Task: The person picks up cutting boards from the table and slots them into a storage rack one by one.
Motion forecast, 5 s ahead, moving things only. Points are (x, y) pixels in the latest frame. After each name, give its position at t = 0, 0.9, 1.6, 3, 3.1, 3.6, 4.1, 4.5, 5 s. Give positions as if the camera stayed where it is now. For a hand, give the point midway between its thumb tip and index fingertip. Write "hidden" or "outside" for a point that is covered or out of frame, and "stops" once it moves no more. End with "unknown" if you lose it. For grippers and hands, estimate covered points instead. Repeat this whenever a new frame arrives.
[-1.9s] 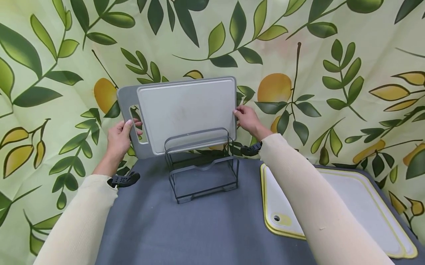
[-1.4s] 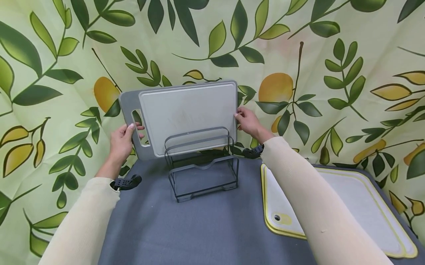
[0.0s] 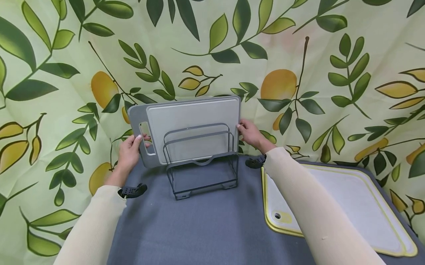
yellow-rimmed white cutting board: (329, 204) (329, 204) (329, 204) (329, 204) (329, 204) (329, 204) (323, 201) stops
left hand: (142, 134) (143, 140) (131, 140) (256, 175) (260, 179) (269, 187) stops
right hand: (239, 127) (240, 130) (263, 157) (356, 197) (361, 200) (371, 207) (389, 213) (385, 212) (379, 212)

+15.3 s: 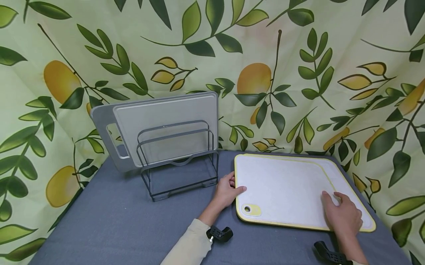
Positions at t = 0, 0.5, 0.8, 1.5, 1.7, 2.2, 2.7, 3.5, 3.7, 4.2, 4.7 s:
right hand: (337, 194) (341, 194) (343, 193) (346, 194) stops

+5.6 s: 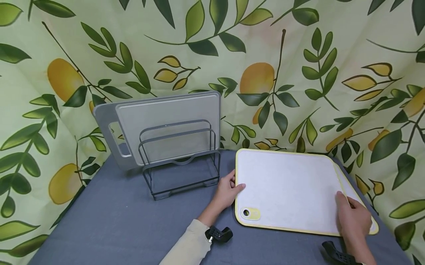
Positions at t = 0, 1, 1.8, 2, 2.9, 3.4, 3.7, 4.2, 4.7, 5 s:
yellow-rimmed white cutting board: (292, 188) (288, 185) (285, 179) (284, 177) (282, 176) (276, 172) (267, 167) (255, 159) (237, 144) (228, 137)
left hand: (244, 177) (239, 170) (234, 163) (233, 161) (225, 159) (217, 157) (207, 154) (194, 147) (176, 136) (167, 130)
right hand: (351, 196) (346, 193) (347, 187) (348, 186) (349, 184) (344, 178) (335, 171) (320, 162) (301, 143) (291, 135)

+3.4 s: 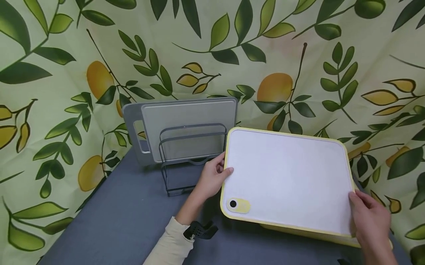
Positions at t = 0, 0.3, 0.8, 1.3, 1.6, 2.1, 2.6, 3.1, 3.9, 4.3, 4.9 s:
yellow-rimmed white cutting board: (289, 179) (280, 173) (269, 164) (253, 149) (244, 141) (230, 134) (220, 124) (211, 113) (200, 104) (198, 96) (191, 87)
left hand: (232, 160) (223, 156) (211, 149) (195, 137) (187, 131) (174, 124) (163, 116) (155, 106) (147, 96) (145, 89) (135, 81)
right hand: (359, 190) (350, 182) (335, 172) (316, 152) (306, 144) (290, 134) (278, 122) (270, 113) (261, 102) (259, 97) (254, 90)

